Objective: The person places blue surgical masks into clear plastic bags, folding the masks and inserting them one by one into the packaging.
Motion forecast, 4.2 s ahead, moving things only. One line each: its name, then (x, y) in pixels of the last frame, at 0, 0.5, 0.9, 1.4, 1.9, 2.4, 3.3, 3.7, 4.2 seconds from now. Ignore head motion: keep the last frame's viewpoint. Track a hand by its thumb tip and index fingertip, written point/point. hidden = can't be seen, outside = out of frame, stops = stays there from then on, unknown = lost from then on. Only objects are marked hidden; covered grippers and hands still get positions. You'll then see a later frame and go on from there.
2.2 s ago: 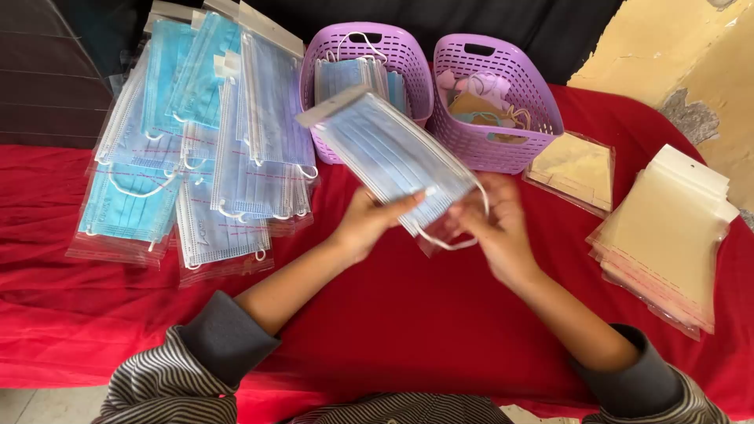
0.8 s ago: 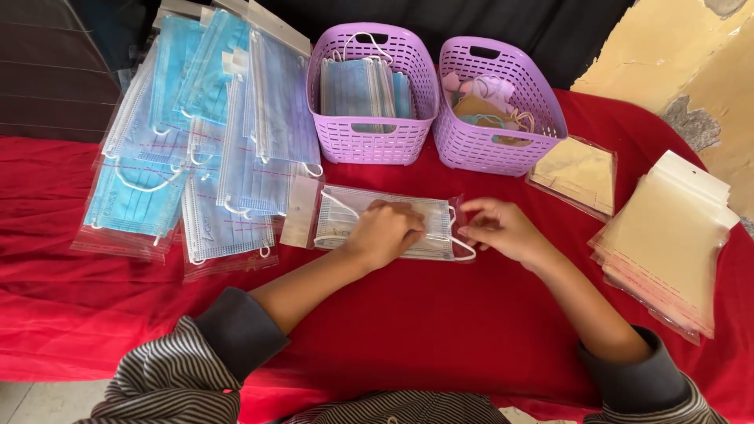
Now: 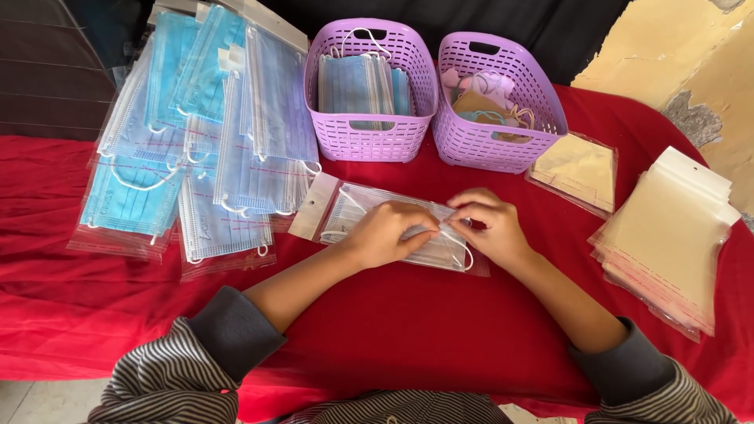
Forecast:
pale blue mask in clear bag: (389, 226) (387, 226) (392, 224) (394, 223) (393, 192) (171, 64) (225, 67) (228, 71) (250, 142)
clear plastic bag with white header: (668, 236) (668, 236) (668, 236) (668, 236) (668, 236) (668, 236) (660, 232) (654, 216) (476, 154)
left hand: (432, 234)/(436, 235) (446, 254)/(458, 237) (447, 285)/(449, 268) (440, 294)/(445, 271) (417, 212)/(424, 199) (131, 94)/(107, 101) (263, 109)/(223, 97) (276, 105)/(239, 88) (407, 180)/(416, 206)
right hand: (445, 221)/(451, 222) (440, 223)/(456, 217) (449, 230)/(452, 222) (486, 232)/(451, 228) (508, 197)/(483, 182) (498, 193)/(485, 179) (640, 224)/(651, 224) (636, 203)/(655, 203) (483, 201)/(477, 197)

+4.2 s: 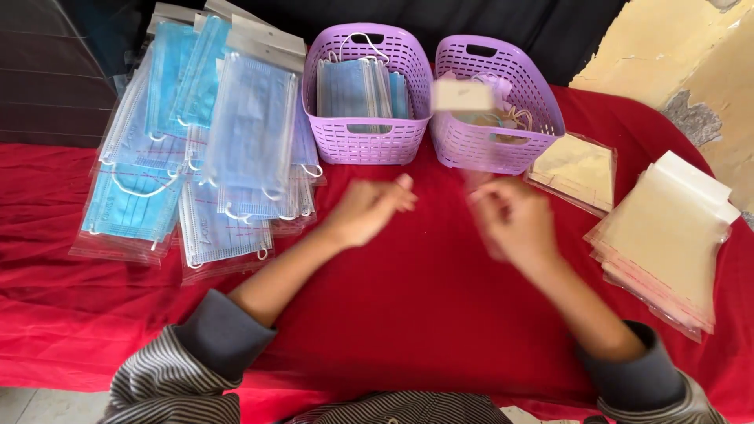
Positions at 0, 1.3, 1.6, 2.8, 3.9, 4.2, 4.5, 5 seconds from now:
clear plastic bag with white header: (474, 153) (331, 137) (327, 135) (316, 138) (315, 131) (319, 131) (312, 134) (316, 137)
pale blue surgical mask: (346, 90) (346, 90) (346, 90) (354, 80) (511, 18) (453, 18) (470, 26) (459, 161)
left hand: (406, 180)/(416, 206) (356, 146)/(319, 122) (356, 144)/(317, 124) (347, 144)/(311, 127) (337, 138)/(303, 119) (339, 139)/(305, 119) (341, 139)/(305, 117) (347, 139)/(307, 121)
right hand: (482, 201)/(476, 197) (418, 97)/(421, 94) (361, 106)/(373, 102) (391, 105)/(385, 93) (503, 61)/(521, 21) (482, 27)/outside (500, 40)/(493, 12) (472, 155)/(478, 145)

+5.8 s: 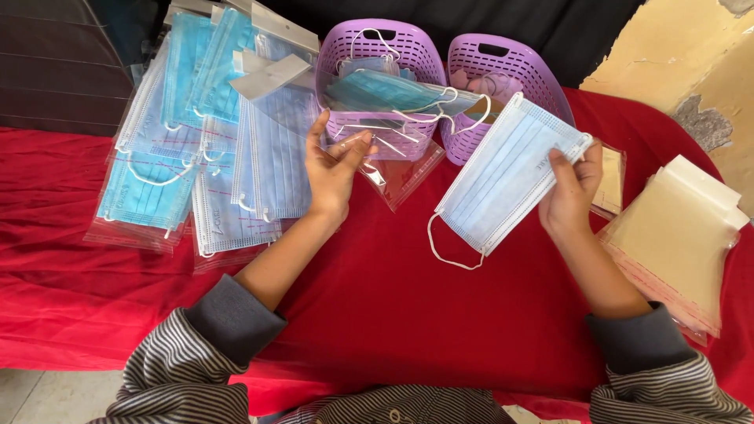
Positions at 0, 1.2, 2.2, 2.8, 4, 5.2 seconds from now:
clear plastic bag with white header: (345, 132) (399, 135) (404, 146) (410, 157) (408, 134) (409, 150)
pale blue surgical mask: (509, 174) (451, 236) (441, 211) (437, 200) (411, 143) (412, 154)
left hand: (366, 138)/(327, 114) (414, 171)/(380, 111) (402, 164)/(380, 123) (421, 177)/(422, 160) (441, 195)/(442, 185) (430, 183)/(435, 173)
right hand: (554, 151)/(568, 138) (444, 205)/(447, 193) (465, 212)/(488, 178) (464, 199)/(486, 169) (457, 204)/(485, 185) (455, 215)/(456, 212)

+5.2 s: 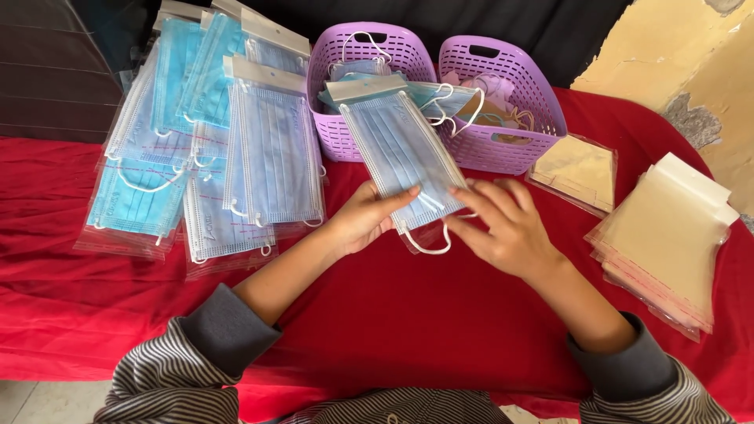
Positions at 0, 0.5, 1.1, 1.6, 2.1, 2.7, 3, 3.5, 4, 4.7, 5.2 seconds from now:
clear plastic bag with white header: (401, 155) (417, 161) (438, 170) (442, 158) (452, 153) (254, 77) (224, 111) (210, 108) (222, 189) stops
pale blue surgical mask: (404, 160) (419, 166) (439, 176) (442, 162) (452, 158) (252, 83) (220, 115) (208, 113) (219, 193) stops
clear plastic bag with white header: (663, 240) (663, 240) (663, 240) (663, 240) (663, 240) (663, 240) (659, 235) (651, 221) (643, 137) (435, 218) (365, 123)
left hand: (423, 188)/(428, 179) (425, 193)/(414, 172) (450, 244)/(450, 241) (430, 207)/(427, 217) (448, 233)/(435, 177) (197, 113)/(196, 68) (292, 124)/(261, 85) (292, 144)/(246, 95) (297, 104)/(268, 79) (434, 228)/(439, 201) (372, 156)/(368, 121)
right hand: (448, 221)/(448, 217) (461, 207)/(464, 214) (469, 205)/(468, 210) (465, 203)/(507, 167) (466, 204)/(488, 173) (585, 141)/(601, 121) (647, 206)/(651, 201) (624, 215)/(670, 211) (652, 139)/(644, 135) (448, 188)/(448, 177) (434, 81)/(429, 73)

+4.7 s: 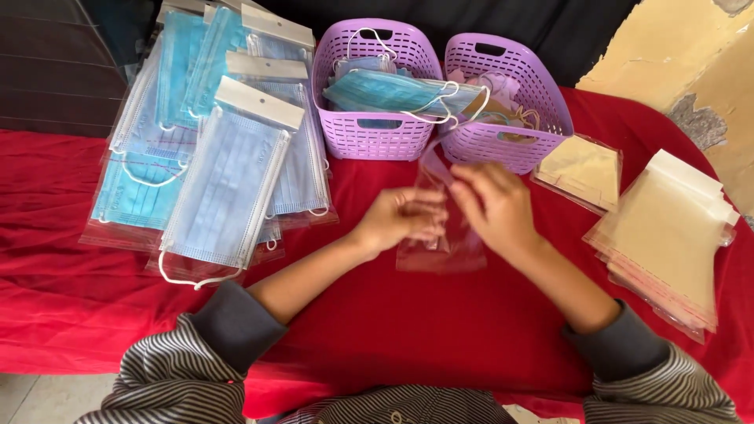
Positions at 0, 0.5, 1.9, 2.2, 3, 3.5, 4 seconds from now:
clear plastic bag with white header: (439, 212) (373, 116) (382, 162) (378, 161) (381, 260) (386, 181) (382, 142)
turquoise surgical mask: (384, 92) (384, 92) (401, 43) (440, 74) (466, 152) (520, 163) (565, 167)
second turquoise surgical mask: hidden hidden (380, 85) (397, 104) (401, 108) (433, 105) (433, 105)
left hand: (437, 224)/(443, 197) (377, 150)/(374, 116) (390, 160)/(380, 144) (385, 156)/(376, 141) (349, 268)/(375, 248) (356, 171)/(379, 127) (370, 147)/(360, 100)
right hand: (452, 184)/(452, 173) (439, 77)/(434, 70) (444, 40)/(453, 30) (485, 72)/(493, 71) (488, 151)/(491, 150) (536, 142)/(534, 137) (593, 151)/(584, 119)

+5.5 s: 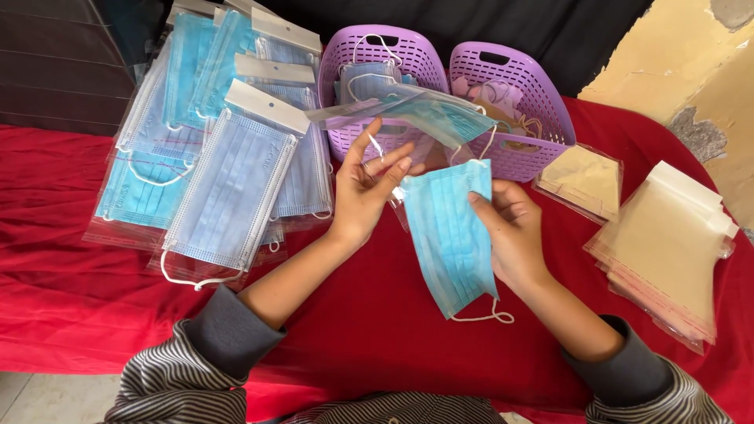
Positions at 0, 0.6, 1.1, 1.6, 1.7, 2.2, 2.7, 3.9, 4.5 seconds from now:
clear plastic bag with white header: (401, 141) (408, 144) (404, 149) (406, 152) (405, 151) (413, 157) (414, 160) (409, 162) (418, 168)
turquoise surgical mask: (451, 236) (450, 240) (448, 237) (443, 216) (442, 215) (426, 186) (422, 170) (411, 164) (420, 175)
left hand: (405, 163)/(379, 119) (423, 180)/(400, 117) (421, 181)/(417, 144) (414, 174)/(416, 167) (412, 173)/(414, 166) (420, 196)/(420, 192) (436, 211)/(435, 200) (429, 197)/(431, 193) (438, 220)/(443, 212)
right hand: (469, 194)/(473, 183) (461, 197)/(459, 192) (461, 201)/(454, 193) (465, 211)/(491, 193) (464, 216)/(492, 192) (462, 217)/(491, 191) (461, 211)/(493, 196) (485, 214)/(471, 211) (468, 224)/(468, 222)

